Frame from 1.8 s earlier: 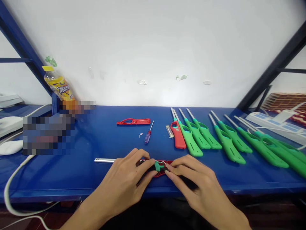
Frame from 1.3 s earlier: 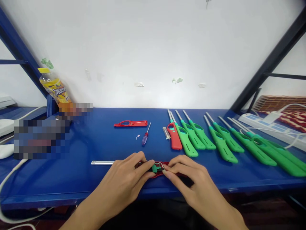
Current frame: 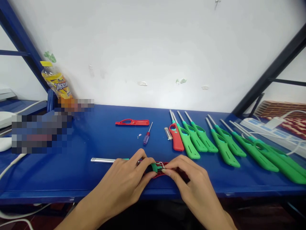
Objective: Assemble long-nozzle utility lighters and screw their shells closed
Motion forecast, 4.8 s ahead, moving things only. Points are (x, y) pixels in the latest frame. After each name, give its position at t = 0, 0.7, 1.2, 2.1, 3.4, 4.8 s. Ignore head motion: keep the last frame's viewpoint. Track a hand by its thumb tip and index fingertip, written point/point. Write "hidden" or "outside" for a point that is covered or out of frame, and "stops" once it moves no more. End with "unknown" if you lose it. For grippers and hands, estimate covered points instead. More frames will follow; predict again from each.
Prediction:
clear fuel canister: (168, 133) (168, 133) (168, 133) (168, 133) (162, 133) (158, 119)
small white plastic lever: (140, 135) (140, 135) (140, 135) hidden (140, 133) (146, 119)
left hand: (152, 170)/(153, 165) (152, 169)/(155, 164) (152, 170)/(155, 166) (137, 147)/(144, 140) (143, 133)/(140, 131) (148, 119)/(145, 121)
right hand: (167, 168)/(165, 174) (168, 171)/(162, 172) (167, 172)/(162, 173) (178, 141)/(172, 137) (159, 130)/(158, 130) (159, 117)/(163, 120)

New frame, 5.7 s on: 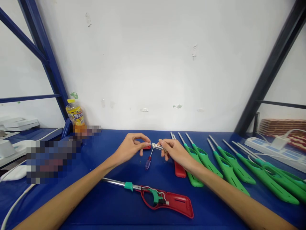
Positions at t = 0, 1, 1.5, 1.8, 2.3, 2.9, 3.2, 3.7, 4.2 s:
clear fuel canister: (159, 147) (155, 149) (153, 153) (153, 153) (162, 143) (160, 147) (169, 173) (173, 198) (170, 194)
small white plastic lever: (151, 144) (150, 145) (151, 148) (151, 148) (160, 140) (158, 145) (167, 171) (171, 196) (168, 193)
left hand: (152, 144)/(150, 144) (149, 142)/(149, 146) (151, 144)/(148, 148) (149, 144)/(149, 148) (153, 146)/(157, 146) (152, 146)/(156, 147) (145, 175)/(152, 173) (145, 193)/(154, 187) (146, 196)/(155, 193)
right hand: (158, 139)/(156, 149) (153, 148)/(152, 153) (149, 154)/(148, 160) (150, 155)/(149, 160) (163, 149)/(160, 148) (160, 152)/(160, 153) (166, 179)/(169, 183) (174, 198)/(169, 204) (171, 191)/(166, 197)

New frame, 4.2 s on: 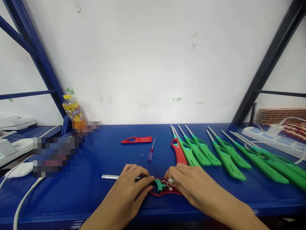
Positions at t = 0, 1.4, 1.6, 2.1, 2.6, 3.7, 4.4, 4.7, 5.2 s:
red long-nozzle lighter body: (158, 185) (155, 185) (155, 185) (153, 186) (149, 191) (149, 192) stops
clear fuel canister: (172, 181) (166, 181) (169, 180) (167, 175) (169, 168) (161, 174) stops
small white plastic lever: (170, 180) (164, 180) (166, 178) (165, 174) (166, 167) (154, 175) stops
left hand: (150, 184)/(158, 181) (147, 182)/(153, 183) (147, 183)/(153, 183) (145, 180)/(151, 174) (145, 175)/(152, 175) (146, 177)/(152, 176) (146, 177)/(152, 176) (146, 178)/(152, 178) (144, 179)/(152, 180)
right hand: (174, 179)/(168, 184) (164, 176)/(156, 177) (166, 175)/(158, 180) (166, 172)/(159, 177) (161, 173)/(166, 178) (159, 176)/(154, 179) stops

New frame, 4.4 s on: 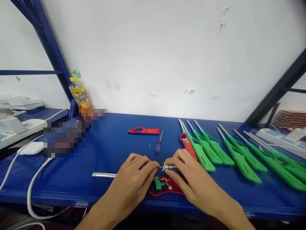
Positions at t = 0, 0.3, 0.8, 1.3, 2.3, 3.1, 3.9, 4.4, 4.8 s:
clear fuel canister: (171, 167) (170, 168) (170, 168) (170, 170) (171, 169) (178, 176) (179, 178) stops
small white plastic lever: (164, 168) (163, 169) (163, 170) (163, 170) (163, 170) (168, 177) (169, 179) stops
left hand: (155, 168)/(161, 168) (155, 169)/(161, 170) (153, 170)/(161, 172) (152, 172)/(161, 174) (151, 170)/(162, 170) (165, 189)/(166, 177) (165, 191)/(168, 183) stops
right hand: (169, 170)/(163, 170) (168, 170)/(163, 171) (169, 170)/(163, 171) (169, 172)/(163, 172) (168, 171)/(163, 166) (175, 178)/(170, 176) (184, 178)/(171, 178) (183, 182)/(170, 180) (181, 183)/(167, 178)

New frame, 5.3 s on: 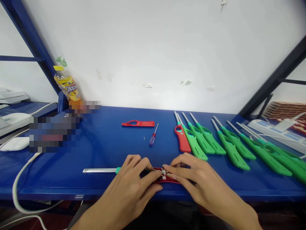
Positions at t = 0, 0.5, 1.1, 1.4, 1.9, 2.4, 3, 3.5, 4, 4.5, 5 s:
red lighter shell cover: (139, 123) (139, 123) (139, 123) (136, 125) (150, 107) (171, 162) (158, 173) (158, 173) (158, 172) (158, 173) (167, 173)
left hand: (158, 183)/(162, 178) (158, 182)/(163, 176) (157, 181)/(163, 163) (158, 179)/(163, 164) (158, 181)/(163, 158) (131, 161)/(134, 140) (133, 168)/(141, 165) (132, 168)/(139, 166) (134, 167)/(140, 171) (127, 172)/(136, 162) (135, 167)/(144, 162)
right hand: (172, 174)/(160, 171) (170, 175)/(161, 171) (144, 128)/(143, 124) (142, 130)/(142, 125) (158, 110)/(151, 108) (175, 168)/(171, 156) (164, 177)/(157, 167) (163, 176)/(156, 164) (166, 176)/(155, 165) (165, 176)/(155, 165) (164, 178)/(161, 169)

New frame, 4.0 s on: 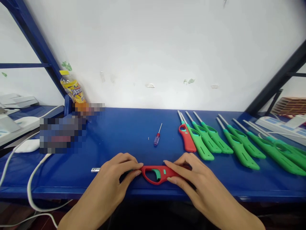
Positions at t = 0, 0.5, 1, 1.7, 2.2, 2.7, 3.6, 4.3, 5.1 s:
red long-nozzle lighter body: (157, 174) (157, 174) (164, 172) (167, 176) (166, 176) (172, 174) (176, 186) (176, 184) (154, 175)
red lighter shell cover: (164, 172) (164, 173) (172, 173) (174, 179) (174, 178) (181, 176) (186, 189) (186, 184) (167, 184)
left hand: (139, 167)/(145, 171) (133, 172)/(141, 162) (140, 167)/(149, 162) (137, 168)/(155, 163) (147, 165)/(160, 169) (154, 168)/(160, 158) (142, 179)/(144, 186) (143, 179)/(147, 183) (138, 170)/(155, 169)
right hand: (171, 176)/(161, 165) (170, 176)/(160, 165) (170, 177)/(167, 169) (172, 187)/(166, 173) (173, 185)/(166, 171) (176, 180)/(167, 165) (182, 196)/(175, 173) (178, 192)/(170, 177) (164, 187)/(157, 169)

